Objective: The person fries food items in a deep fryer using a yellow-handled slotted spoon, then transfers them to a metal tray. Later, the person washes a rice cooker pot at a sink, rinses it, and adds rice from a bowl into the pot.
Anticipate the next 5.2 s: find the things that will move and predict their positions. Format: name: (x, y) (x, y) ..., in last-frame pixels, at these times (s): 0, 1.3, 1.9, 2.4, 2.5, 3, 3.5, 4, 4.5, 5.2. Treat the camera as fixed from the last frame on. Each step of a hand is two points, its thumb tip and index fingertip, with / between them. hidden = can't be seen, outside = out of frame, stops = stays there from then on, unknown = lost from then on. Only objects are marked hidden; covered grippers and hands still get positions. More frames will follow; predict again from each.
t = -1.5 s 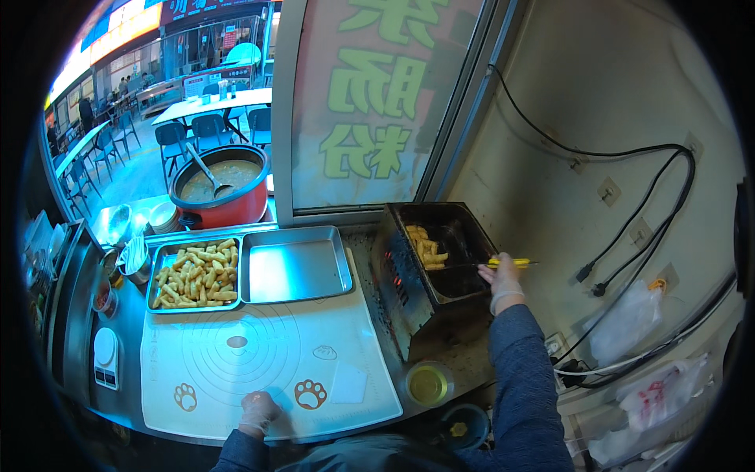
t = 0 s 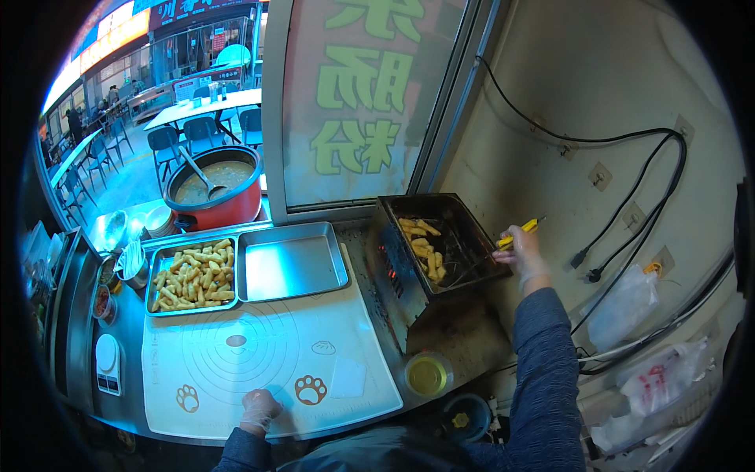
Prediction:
yellow-handled slotted spoon: (481, 261) (485, 245) (454, 249) (448, 246) (457, 241) (481, 246) (461, 248) (446, 237) (485, 242) (461, 250)
batch of fried dough sticks: (423, 248) (428, 251) (421, 230) (426, 238) (428, 247) (432, 254) (430, 233) (423, 236) (424, 249) (435, 233)
right hand: (507, 229)/(504, 234) (496, 234)/(496, 234) (482, 242)/(482, 243) (457, 274)/(454, 269) (468, 273)/(466, 268) (503, 231)/(502, 232) (493, 246)/(492, 249) (461, 261)/(460, 257) (500, 229)/(499, 229) (497, 244)/(494, 246)

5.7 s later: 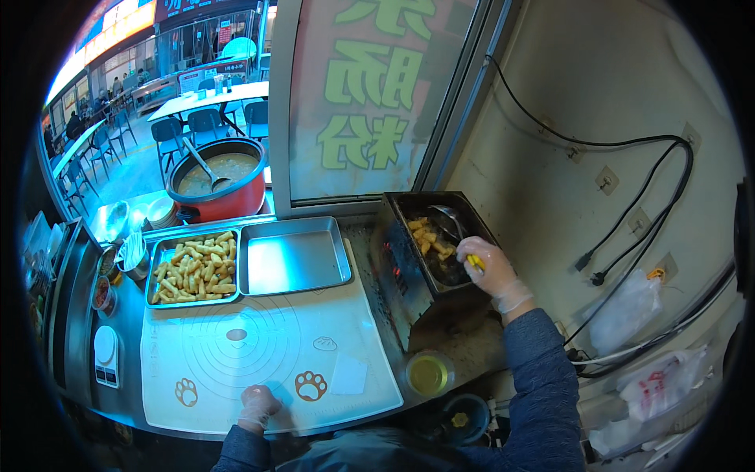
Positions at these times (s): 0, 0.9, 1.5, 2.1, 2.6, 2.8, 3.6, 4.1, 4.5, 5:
yellow-handled slotted spoon: (460, 236) (461, 250) (457, 247) (463, 248) (488, 254) (492, 260) (482, 264) (456, 252) (466, 249) (467, 248)
batch of fried dough sticks: (429, 238) (436, 230) (423, 232) (427, 217) (451, 218) (458, 224) (435, 246) (429, 231) (438, 229) (434, 217)
right hand: (468, 262)/(467, 258) (493, 245)/(492, 248) (486, 243)/(484, 242) (503, 258)/(499, 254) (531, 279)/(526, 274) (535, 282)/(530, 277) (519, 252)/(515, 253) (492, 249)/(483, 250) (499, 249)/(492, 249) (507, 260)/(499, 256)

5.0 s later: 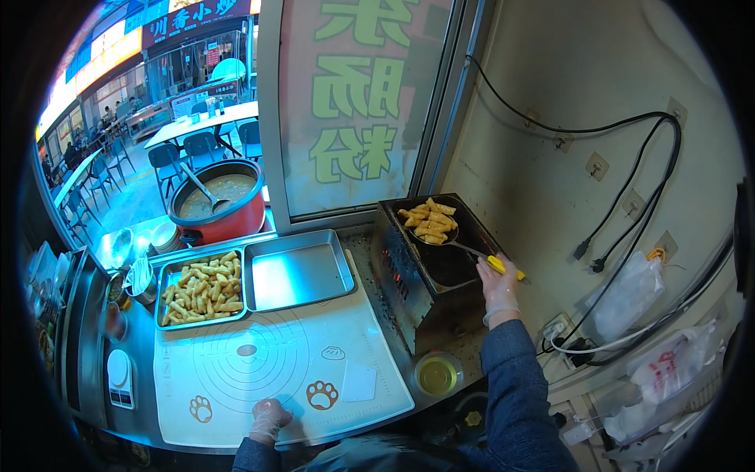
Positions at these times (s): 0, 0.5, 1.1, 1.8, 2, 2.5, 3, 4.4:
yellow-handled slotted spoon: (465, 248) (484, 248) (468, 261) (466, 255) (466, 248) (456, 251) (476, 248) (474, 235)
batch of fried dough sticks: (429, 221) (443, 216) (432, 250) (439, 236) (437, 235) (423, 231) (437, 221) (420, 204)
right hand: (504, 256)/(497, 253) (528, 263)/(519, 259) (501, 252)/(495, 252) (499, 249)/(494, 251) (492, 240)/(489, 244) (488, 249)/(482, 249) (518, 262)/(509, 259) (532, 257)/(523, 247)

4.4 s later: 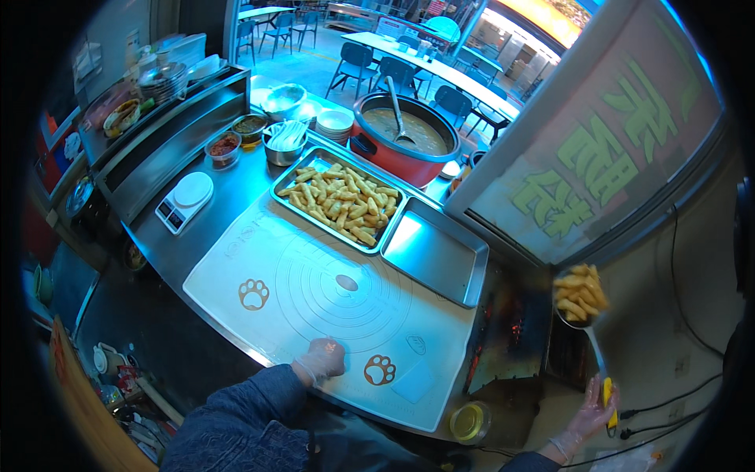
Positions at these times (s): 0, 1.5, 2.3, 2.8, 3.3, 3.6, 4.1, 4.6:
yellow-handled slotted spoon: (596, 348) (529, 258) (568, 346) (573, 375) (572, 386) (586, 353) (382, 223) (429, 264)
batch of fried dough sticks: (579, 293) (341, 197) stops
pair of fried dough sticks: hidden hidden (551, 322) (576, 327) (574, 344) (586, 322) hidden hidden
left hand: (340, 364)/(333, 359) (331, 365)/(321, 356) (329, 357)/(311, 340) (335, 358)/(319, 345) (294, 319)/(294, 306) (213, 298)/(226, 295) (178, 262)/(190, 264) (139, 270)/(150, 268)
right hand: (614, 395)/(613, 383) (558, 319)/(556, 311) (593, 354)/(588, 354) (582, 411)/(580, 406) (587, 416)/(582, 409) (601, 390)/(601, 379) (385, 253)/(388, 246) (416, 270)/(418, 266)

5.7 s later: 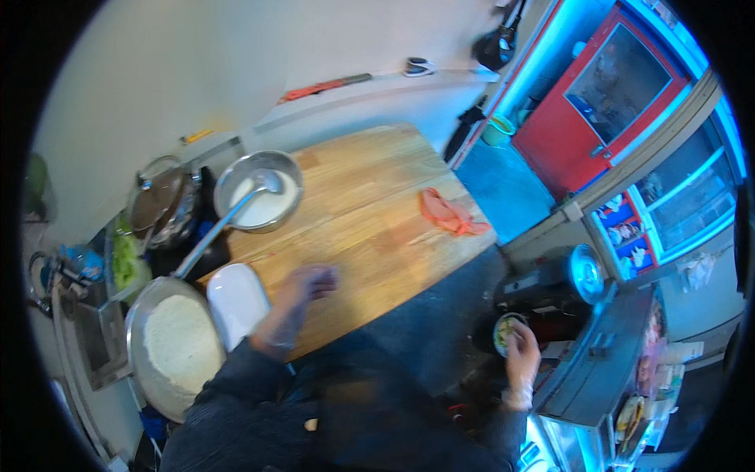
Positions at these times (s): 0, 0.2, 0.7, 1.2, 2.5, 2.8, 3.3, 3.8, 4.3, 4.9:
orange cloth: (451, 214) (451, 214) (437, 221) (327, 241) (342, 262) (420, 214) (360, 266) (355, 223) (402, 219) (416, 269)
left hand: (321, 270)/(333, 273) (291, 273)/(302, 275) (336, 294)/(336, 284) (334, 230)/(325, 238) (362, 243)/(349, 199) (414, 242)/(393, 189) (368, 199)/(353, 174) (369, 217)/(372, 193) (379, 245)/(340, 204) (409, 249)/(414, 248)
right hand: (512, 338)/(518, 325) (484, 260)/(488, 247) (439, 212)/(440, 210) (336, 180)/(336, 180) (333, 221)/(322, 196) (377, 186)/(360, 175) (349, 285)/(328, 225) (352, 225)/(352, 221) (384, 204)/(374, 216) (402, 277)/(402, 254)

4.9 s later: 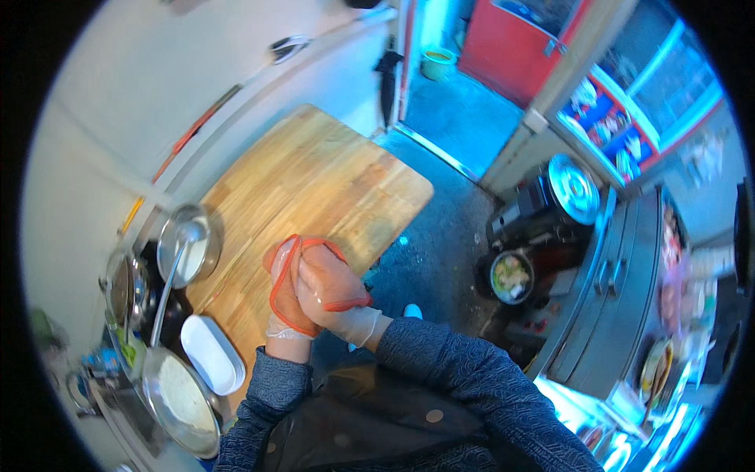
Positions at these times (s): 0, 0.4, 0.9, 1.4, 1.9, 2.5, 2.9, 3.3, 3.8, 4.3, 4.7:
orange cloth: (309, 278) (412, 259) (409, 226) (333, 275) hidden hidden hidden hidden hidden hidden hidden
black insulated bucket with red label: outside outside outside outside outside outside outside outside outside hidden (104, 403)
left hand: (300, 257)/(308, 253) (386, 241)/(395, 232) (418, 226)/(412, 220) (359, 280)/(351, 260) outside outside outside outside outside outside (134, 400)/(133, 395)
right hand: (301, 290)/(294, 266) (380, 257)/(384, 250) (427, 222)/(406, 210) (341, 250)/(332, 252) (231, 341)/(226, 333) outside outside outside unknown

